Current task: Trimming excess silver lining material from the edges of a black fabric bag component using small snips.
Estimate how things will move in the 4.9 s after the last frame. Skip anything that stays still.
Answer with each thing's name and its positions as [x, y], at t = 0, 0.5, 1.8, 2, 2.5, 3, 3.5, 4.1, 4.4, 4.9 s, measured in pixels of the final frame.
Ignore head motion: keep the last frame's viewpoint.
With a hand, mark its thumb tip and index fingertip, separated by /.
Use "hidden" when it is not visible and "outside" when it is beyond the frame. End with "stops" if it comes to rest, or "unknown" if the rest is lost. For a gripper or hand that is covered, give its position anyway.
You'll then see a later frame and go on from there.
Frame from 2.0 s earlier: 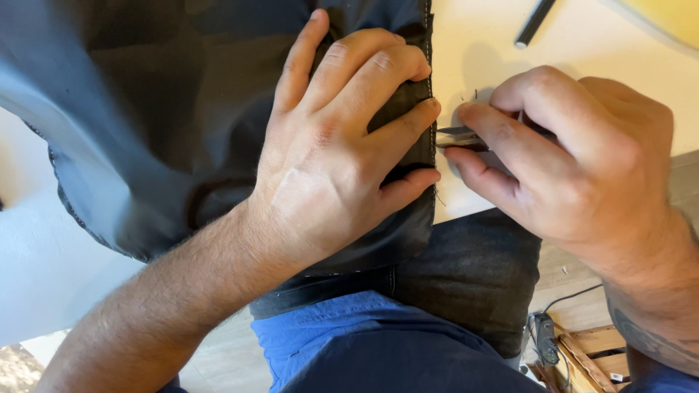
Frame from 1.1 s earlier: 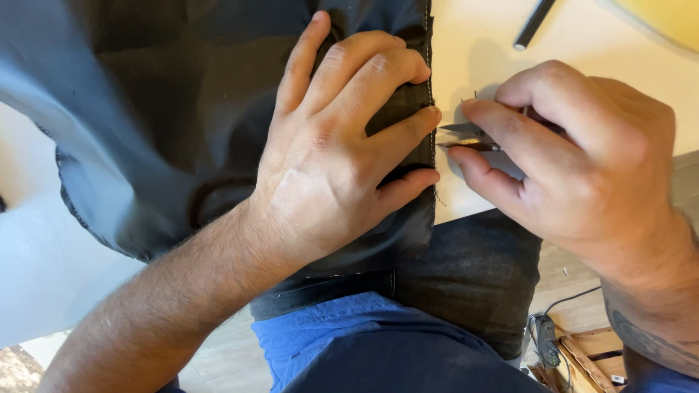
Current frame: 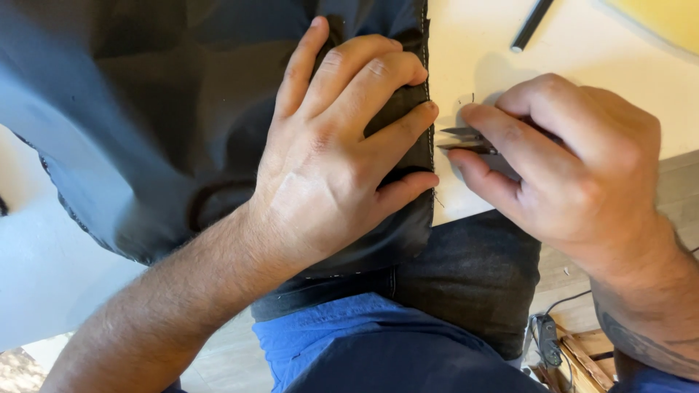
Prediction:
small metal thread snips: [478, 141] [470, 134] [475, 135] [478, 132] [467, 130] [468, 133] [479, 128] [471, 129] [468, 129] [464, 129]
left hand: [439, 174]/[424, 112] [438, 171]/[424, 112] [442, 172]/[423, 106] [441, 175]/[420, 98] stops
right hand: [452, 136]/[474, 109] [438, 128]/[466, 104] [439, 143]/[466, 102] [445, 134]/[471, 102] [436, 127]/[465, 102] [438, 127]/[466, 105] [442, 134]/[469, 102] [438, 135]/[468, 105] [440, 127]/[469, 108] [434, 127]/[464, 105]

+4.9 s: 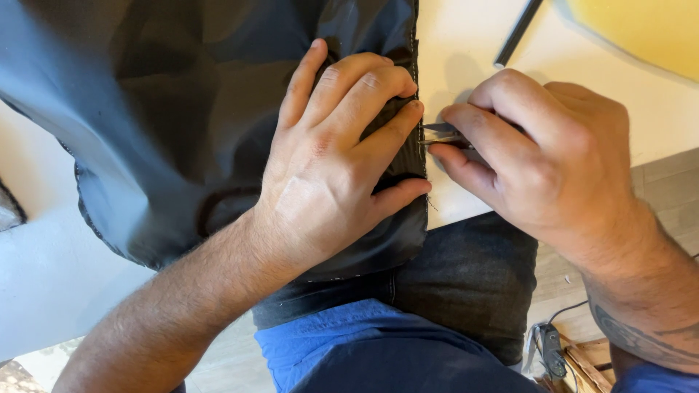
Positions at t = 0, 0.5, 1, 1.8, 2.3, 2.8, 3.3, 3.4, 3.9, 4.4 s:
black fabric bag component: [213, 74] [214, 73] [213, 72] [214, 72] [210, 72] [250, 99] [254, 88] [257, 124] [327, 137] [328, 205]
small metal thread snips: [455, 134] [461, 135] [441, 133] [452, 132] [486, 121] [464, 282] [438, 256] [472, 249] outside outside
left hand: [428, 182]/[414, 107] [425, 183]/[414, 108] [422, 185]/[412, 101] [425, 182]/[413, 102] [429, 183]/[413, 100] outside outside outside outside [219, 85]/[180, 101]
right hand: [428, 133]/[455, 112] [434, 134]/[457, 112] [421, 133]/[453, 119] [427, 131]/[454, 111] [459, 129]/[488, 97] [411, 270]/[445, 267] [397, 241]/[426, 267] [430, 233]/[462, 258] outside outside

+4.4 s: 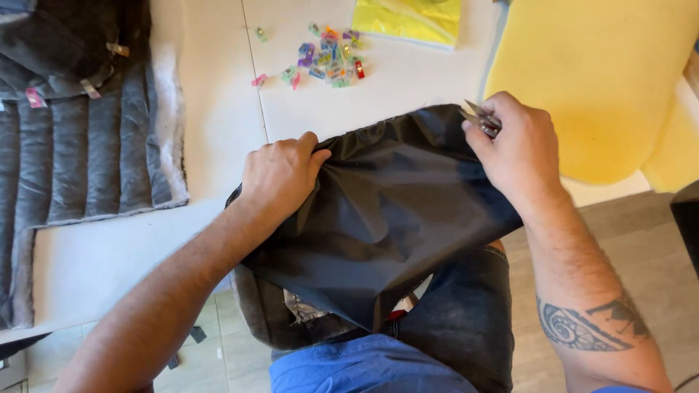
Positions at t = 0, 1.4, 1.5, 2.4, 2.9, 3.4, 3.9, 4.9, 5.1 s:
black fabric bag component: [374, 224] [381, 227] [381, 221] [374, 209] stops
small metal thread snips: [485, 121] [461, 148] [460, 148] [462, 158] [445, 162] [442, 161] stops
left hand: [327, 153]/[303, 158] [425, 154]/[414, 159] [427, 154]/[421, 159] [409, 170]/[412, 161] [411, 165]/[414, 161] [412, 166]/[416, 162] [413, 158]/[414, 165] stops
right hand: [468, 128]/[482, 122] [455, 145]/[448, 146] [459, 146]/[451, 145] [441, 154]/[452, 149] [430, 157]/[447, 156] [430, 158]/[446, 155] [428, 159]/[446, 155] [429, 164]/[444, 161] [430, 164]/[443, 162]

